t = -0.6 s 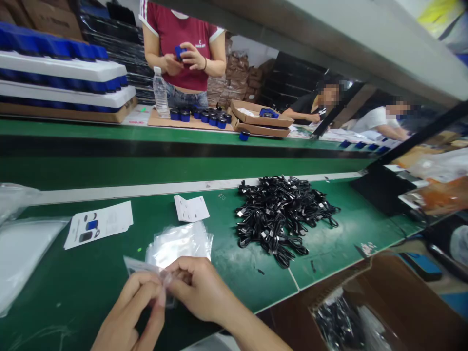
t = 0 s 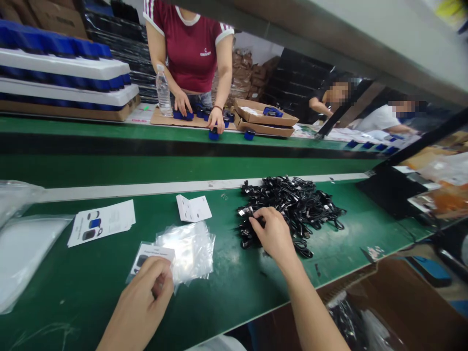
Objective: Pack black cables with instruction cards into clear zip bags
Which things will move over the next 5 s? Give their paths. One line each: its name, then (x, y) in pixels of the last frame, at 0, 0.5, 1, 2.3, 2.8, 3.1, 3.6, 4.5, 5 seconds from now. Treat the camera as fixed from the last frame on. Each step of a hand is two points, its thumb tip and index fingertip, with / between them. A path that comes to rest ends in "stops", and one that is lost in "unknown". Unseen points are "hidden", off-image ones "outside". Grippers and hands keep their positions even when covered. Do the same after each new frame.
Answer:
clear zip bag: (151, 262) (146, 263) (152, 254) (154, 254) (158, 248) (163, 252) (165, 267) (149, 281) (167, 282)
folded instruction card: (150, 260) (145, 261) (149, 249) (154, 246) (157, 240) (160, 244) (158, 261) (141, 280) (167, 284)
coiled black cable: (254, 220) (185, 271) (177, 269) (163, 284) (165, 268) (174, 262) (168, 271) (143, 285) (167, 286)
left hand: (173, 271)/(169, 283) (166, 272)/(170, 278) (165, 280)/(169, 283) (147, 279)/(154, 289) (159, 274)/(162, 282) (162, 274)/(165, 283) (164, 282)/(164, 269) (150, 271)/(141, 268) (161, 281)/(166, 270)
right hand: (253, 218)/(254, 219) (191, 273)/(194, 274) (178, 270)/(184, 290) (176, 295)/(165, 288) (174, 299)/(168, 296) (185, 267)/(181, 275) (182, 269)/(169, 272) (178, 277)/(186, 263) (186, 267)/(180, 260)

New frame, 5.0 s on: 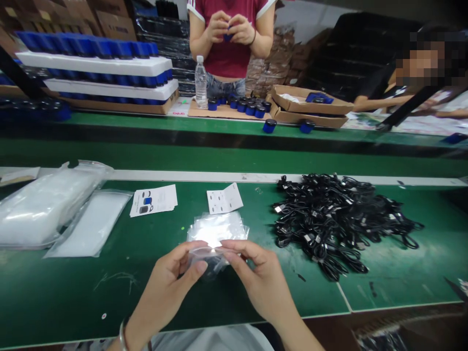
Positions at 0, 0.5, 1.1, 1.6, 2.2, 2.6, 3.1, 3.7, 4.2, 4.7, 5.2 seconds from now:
clear zip bag: (210, 261) (211, 267) (213, 274) (212, 291) (212, 288) (212, 285) (216, 294) (213, 297) hidden hidden hidden
folded instruction card: (210, 263) (211, 270) (213, 278) hidden hidden hidden hidden hidden hidden hidden hidden
coiled black cable: (210, 265) (212, 271) (213, 282) (212, 308) (212, 291) (212, 289) (216, 298) (213, 300) hidden hidden hidden
clear zip bag: hidden hidden hidden hidden hidden hidden hidden hidden (207, 250) (173, 296) (203, 272)
left hand: (205, 259)/(207, 250) (196, 254)/(200, 261) (203, 256)/(208, 259) (205, 276)/(209, 280) (208, 273)/(210, 286) (199, 269)/(203, 276) (209, 281)/(212, 286) (206, 279)/(208, 288) unknown
right hand: (227, 252)/(221, 244) (231, 255)/(228, 264) (225, 254)/(220, 267) (215, 274)/(215, 293) (221, 274)/(219, 288) (231, 273)/(231, 287) (223, 280)/(221, 293) (217, 284)/(215, 298) (213, 261)/(207, 250) (200, 302)/(187, 298) (215, 270)/(227, 280)

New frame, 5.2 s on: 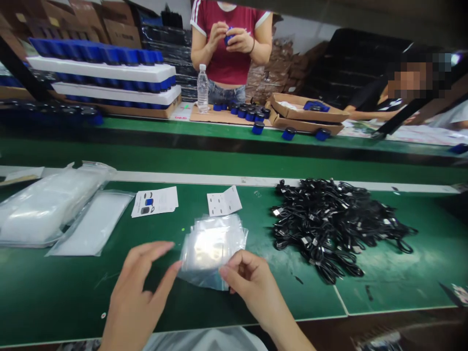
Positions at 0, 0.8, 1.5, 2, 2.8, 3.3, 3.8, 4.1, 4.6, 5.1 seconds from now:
clear zip bag: (204, 270) (202, 265) (203, 258) (184, 255) (184, 256) (169, 229) (163, 218) (181, 235) (189, 240) (186, 251)
folded instruction card: hidden hidden hidden (221, 199) (223, 200) (211, 239) (186, 271) (201, 268) (198, 245) (187, 249)
left hand: (186, 264)/(179, 248) (202, 267)/(204, 275) (206, 267)/(203, 283) (189, 264)/(184, 280) (189, 264)/(183, 283) (170, 232)/(172, 243) (163, 230)/(165, 239) (179, 239)/(179, 247) (202, 263)/(204, 270) (207, 275)/(207, 276)
right hand: (216, 267)/(227, 278) (206, 269)/(203, 274) (214, 270)/(200, 270) (219, 222)/(213, 214) (214, 195)/(224, 205) (219, 230)/(221, 242) (176, 283)/(184, 269) (208, 271)/(198, 265) (213, 262)/(207, 273) (203, 260)/(200, 264)

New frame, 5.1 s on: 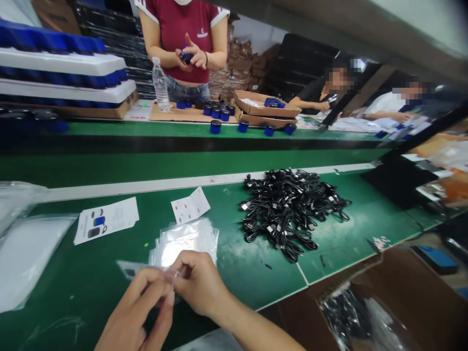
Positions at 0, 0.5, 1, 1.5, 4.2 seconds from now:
clear zip bag: (145, 274) (151, 257) (147, 263) (138, 266) (169, 301)
folded instruction card: (143, 272) (149, 256) (144, 263) (135, 266) (165, 313)
coiled black cable: hidden (252, 213) (218, 248) (186, 271) (165, 299)
left hand: (170, 295)/(171, 295) (172, 268)/(172, 281) (168, 268)/(169, 284) (162, 273)/(167, 278) (166, 282)/(172, 281)
right hand: (168, 278)/(164, 283) (266, 215)/(252, 213) (215, 247)/(217, 231) (184, 270)/(186, 271) (188, 270)/(189, 285)

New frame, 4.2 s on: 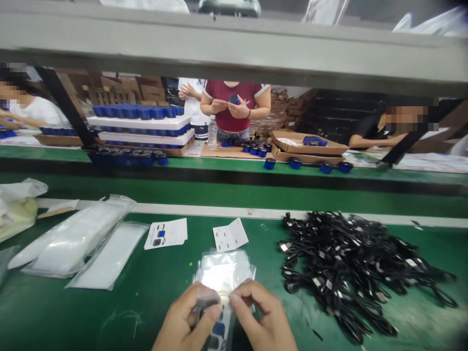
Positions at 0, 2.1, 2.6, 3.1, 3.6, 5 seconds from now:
folded instruction card: (216, 330) hidden hidden hidden (222, 325) (212, 321)

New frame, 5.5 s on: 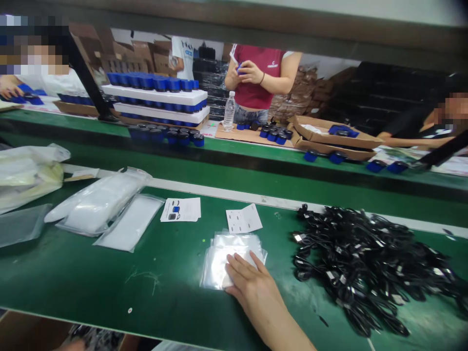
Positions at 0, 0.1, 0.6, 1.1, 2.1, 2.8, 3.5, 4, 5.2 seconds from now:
clear zip bag: (224, 267) (225, 266) (213, 278) (222, 268) (227, 275) (211, 257) (208, 261) (209, 259) (213, 241)
folded instruction card: hidden hidden hidden hidden hidden (245, 217) (243, 218) (244, 218) (227, 274)
right hand: (229, 283)/(220, 268) (230, 282)/(220, 275) (230, 292)/(217, 290) (239, 272)/(245, 281) (232, 280)/(228, 284) (243, 267)/(239, 278) (230, 211)/(245, 223) (241, 208)/(243, 216) (234, 279)/(223, 280)

